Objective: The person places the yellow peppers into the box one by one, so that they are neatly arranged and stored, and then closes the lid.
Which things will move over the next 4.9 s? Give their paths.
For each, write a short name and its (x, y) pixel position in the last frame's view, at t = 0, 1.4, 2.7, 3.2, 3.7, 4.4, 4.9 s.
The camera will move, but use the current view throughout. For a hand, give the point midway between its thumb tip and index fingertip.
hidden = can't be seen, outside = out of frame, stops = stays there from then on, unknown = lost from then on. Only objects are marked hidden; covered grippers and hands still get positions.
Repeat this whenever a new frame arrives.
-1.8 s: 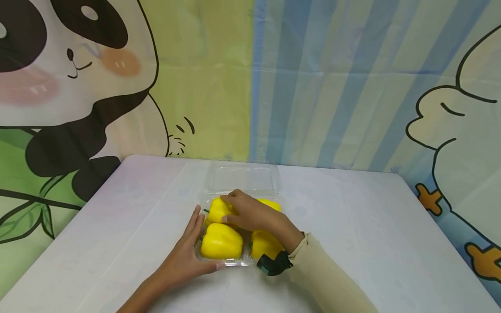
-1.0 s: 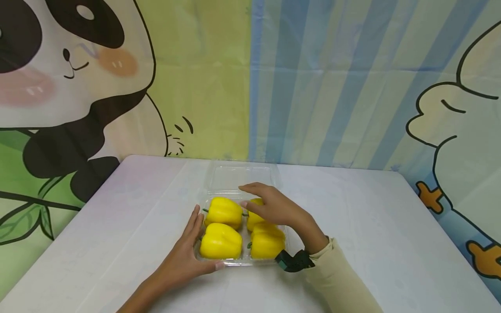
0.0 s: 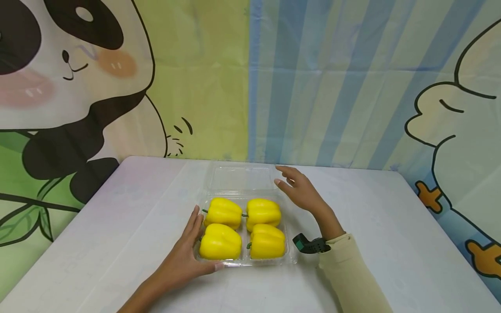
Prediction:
right hand: (274, 175) (277, 181) (288, 161) (290, 160) (290, 160) (287, 167) (287, 186)

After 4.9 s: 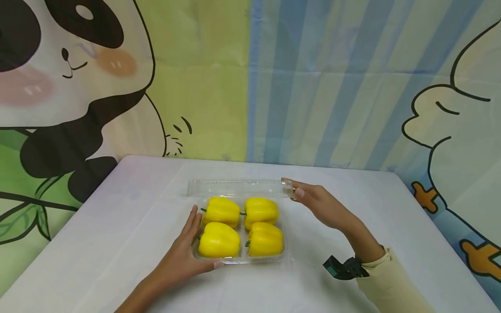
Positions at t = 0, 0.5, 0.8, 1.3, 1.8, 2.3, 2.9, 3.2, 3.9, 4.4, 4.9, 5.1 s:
left hand: (208, 235) (207, 235) (189, 223) (185, 216) (198, 233) (194, 234) (191, 235) (192, 241) stops
right hand: (286, 186) (288, 203) (288, 215) (288, 223) (285, 231) (284, 229) (285, 234) (283, 232) (282, 227) stops

